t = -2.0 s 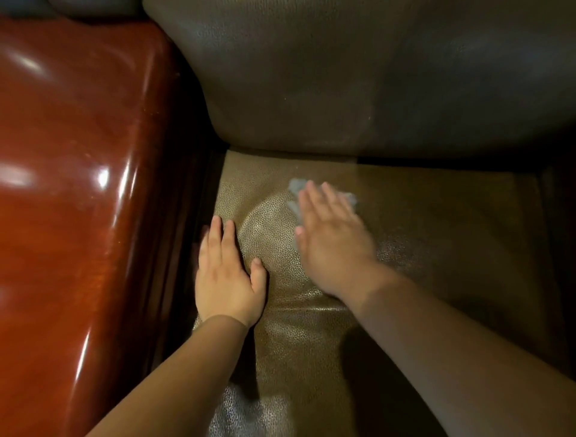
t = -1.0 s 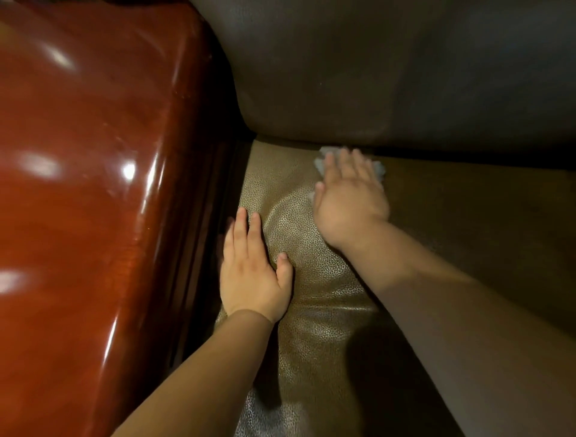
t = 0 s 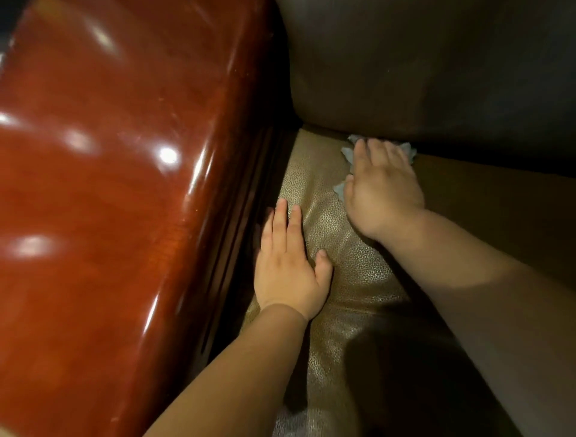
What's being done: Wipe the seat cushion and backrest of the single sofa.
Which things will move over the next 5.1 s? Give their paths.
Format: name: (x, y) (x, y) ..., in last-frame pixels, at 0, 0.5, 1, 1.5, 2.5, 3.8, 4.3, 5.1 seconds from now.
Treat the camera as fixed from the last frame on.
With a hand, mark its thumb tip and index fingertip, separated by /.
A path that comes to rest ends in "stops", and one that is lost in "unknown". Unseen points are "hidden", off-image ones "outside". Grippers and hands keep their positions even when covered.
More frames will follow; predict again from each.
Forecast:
gray cleaning cloth: (369, 158) (321, 146) (311, 143) (310, 146) (376, 175) (289, 208) (285, 218) (267, 282)
left hand: (319, 249)/(292, 207) (318, 247)/(290, 205) (319, 249)/(290, 208) (322, 251)/(293, 208) (319, 248)/(291, 207) (284, 347)/(253, 290) (285, 346)/(255, 289) (283, 342)/(255, 297)
right hand: (351, 177)/(362, 147) (303, 176)/(307, 139) (286, 166)/(290, 140) (291, 164)/(296, 134) (350, 208)/(363, 172) (282, 221)/(283, 190) (279, 231)/(282, 202) (263, 329)/(250, 280)

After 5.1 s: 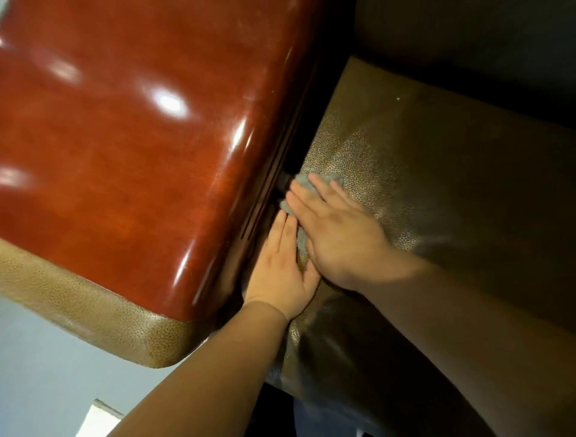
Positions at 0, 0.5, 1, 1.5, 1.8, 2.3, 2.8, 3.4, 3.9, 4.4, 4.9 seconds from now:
gray cleaning cloth: (310, 191) (306, 203) (285, 240) (303, 251) (407, 180) (421, 149) (417, 108) (395, 116) (378, 225) (341, 301) (321, 387)
left hand: (312, 252)/(287, 213) (306, 262)/(286, 216) (279, 333)/(269, 283) (281, 335)/(272, 278) (313, 302)/(301, 245) (336, 182)/(325, 142) (336, 187)/(326, 144) (335, 188)/(324, 146) (330, 183)/(327, 145) (305, 270)/(311, 231) (307, 271)/(313, 231)
right hand: (305, 229)/(289, 192) (295, 238)/(283, 197) (272, 279)/(265, 251) (312, 290)/(298, 246) (403, 205)/(411, 163) (419, 176)/(420, 149) (418, 116)/(420, 87) (406, 126)/(396, 111) (395, 228)/(377, 202) (362, 307)/(340, 267) (330, 399)/(310, 374)

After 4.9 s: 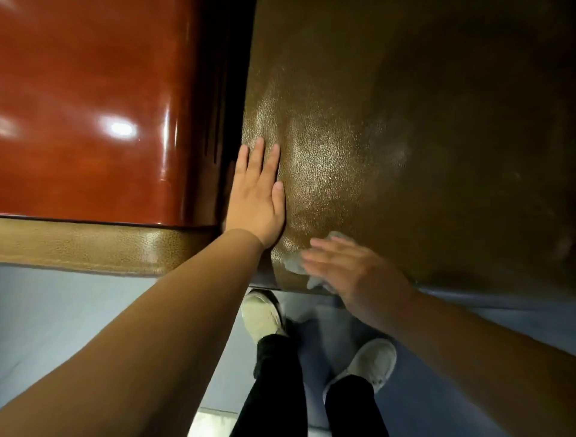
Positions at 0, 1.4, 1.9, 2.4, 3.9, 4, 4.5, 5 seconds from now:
gray cleaning cloth: (315, 262) (465, 235) (482, 244) (473, 249) (507, 256) (442, 253) outside hidden
left hand: (277, 181)/(272, 147) (293, 199)/(283, 157) (380, 202)/(376, 155) (395, 207)/(407, 164) (461, 215)/(468, 167) (462, 216)/(478, 169) outside unknown
right hand: (325, 268)/(303, 256) (459, 248)/(479, 233) (485, 261)/(499, 243) (469, 277)/(486, 250) (468, 280)/(512, 253) (414, 290)/(443, 248) outside unknown

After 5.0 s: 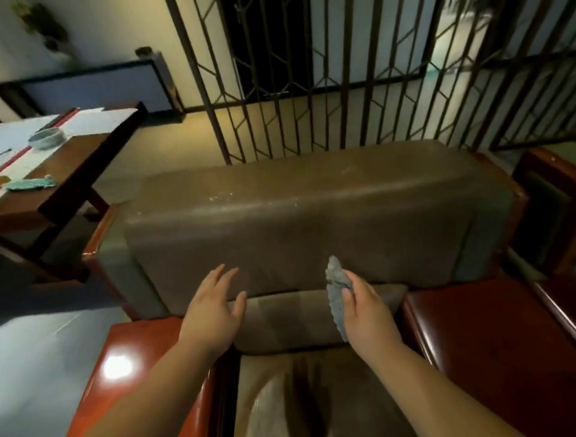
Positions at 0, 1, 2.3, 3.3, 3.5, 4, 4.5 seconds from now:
gray cleaning cloth: (337, 291) (199, 193) (167, 181) (269, 155) (272, 154) (293, 153) (353, 147)
left hand: (242, 294)/(234, 269) (151, 195)/(147, 186) (154, 200)/(150, 188) (245, 173)/(239, 161) (245, 172)/(239, 161) (245, 173)/(238, 163) (346, 159)/(338, 147)
right hand: (345, 288)/(342, 269) (195, 199)/(201, 176) (164, 183)/(166, 172) (266, 165)/(267, 153) (272, 161)/(273, 152) (288, 164)/(289, 153) (352, 155)/(350, 143)

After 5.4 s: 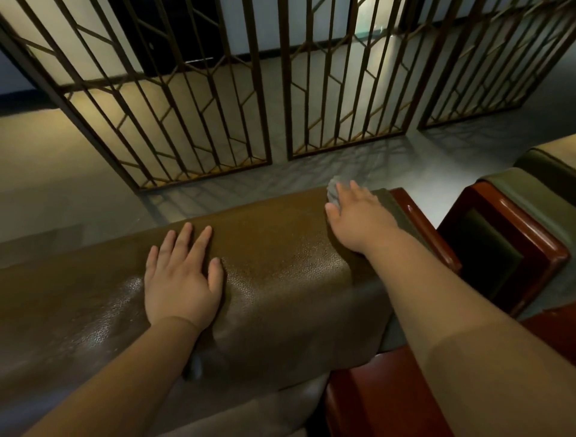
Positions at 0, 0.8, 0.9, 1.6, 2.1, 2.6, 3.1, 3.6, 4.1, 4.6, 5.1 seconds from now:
gray cleaning cloth: (337, 192) (234, 292) (270, 282) (74, 339) outside outside outside outside outside outside outside
left hand: (215, 256)/(204, 228) (144, 291)/(158, 266) (11, 344)/(30, 305) outside outside outside outside outside outside outside outside
right hand: (330, 203)/(340, 181) (236, 306)/(245, 269) (267, 298)/(284, 264) (52, 361)/(85, 316) outside outside outside outside outside outside outside

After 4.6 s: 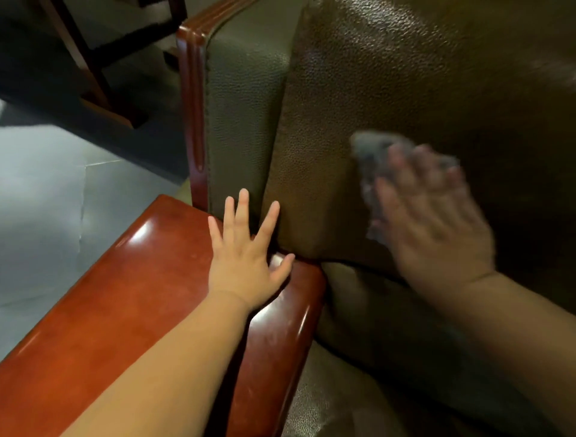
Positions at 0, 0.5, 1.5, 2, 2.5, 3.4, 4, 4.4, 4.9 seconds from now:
gray cleaning cloth: (385, 173) (465, 175) outside outside outside outside outside outside outside
left hand: (289, 256)/(272, 203) (295, 266)/(273, 217) outside/(549, 67) outside outside outside outside outside outside
right hand: (387, 210)/(397, 158) (465, 219)/(488, 162) outside outside outside outside outside outside outside

